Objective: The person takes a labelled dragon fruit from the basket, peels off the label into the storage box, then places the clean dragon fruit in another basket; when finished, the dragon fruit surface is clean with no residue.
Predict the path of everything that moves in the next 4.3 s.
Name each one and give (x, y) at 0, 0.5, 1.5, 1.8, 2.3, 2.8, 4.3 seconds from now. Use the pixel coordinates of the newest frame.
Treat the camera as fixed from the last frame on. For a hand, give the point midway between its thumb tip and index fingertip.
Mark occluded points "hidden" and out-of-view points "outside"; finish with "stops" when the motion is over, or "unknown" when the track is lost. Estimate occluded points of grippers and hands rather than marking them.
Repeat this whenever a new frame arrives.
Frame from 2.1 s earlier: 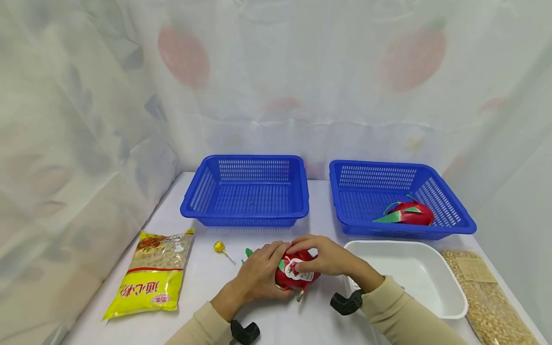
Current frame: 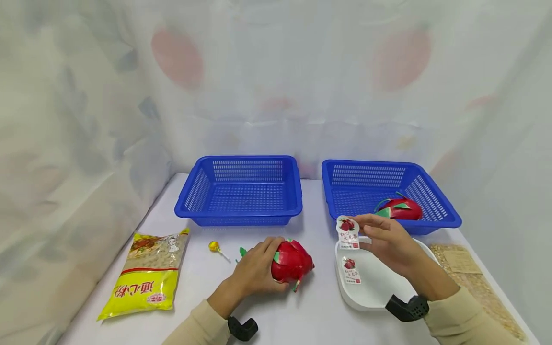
white and red fruit label: (348, 232) (376, 259) (374, 266) stops
right hand: (353, 227) (376, 251) (372, 266) (371, 268) (370, 264) (381, 249) unknown

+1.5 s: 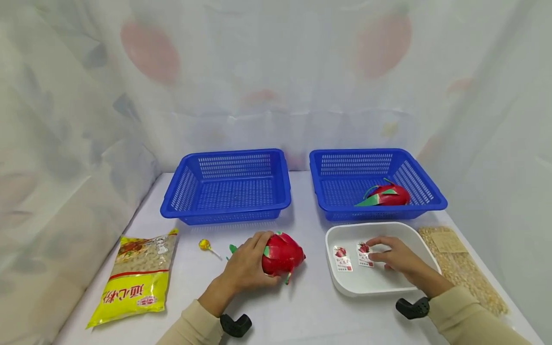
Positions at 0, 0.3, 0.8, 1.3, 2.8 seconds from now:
right hand: (362, 254) (362, 256) (361, 253) (371, 237) unknown

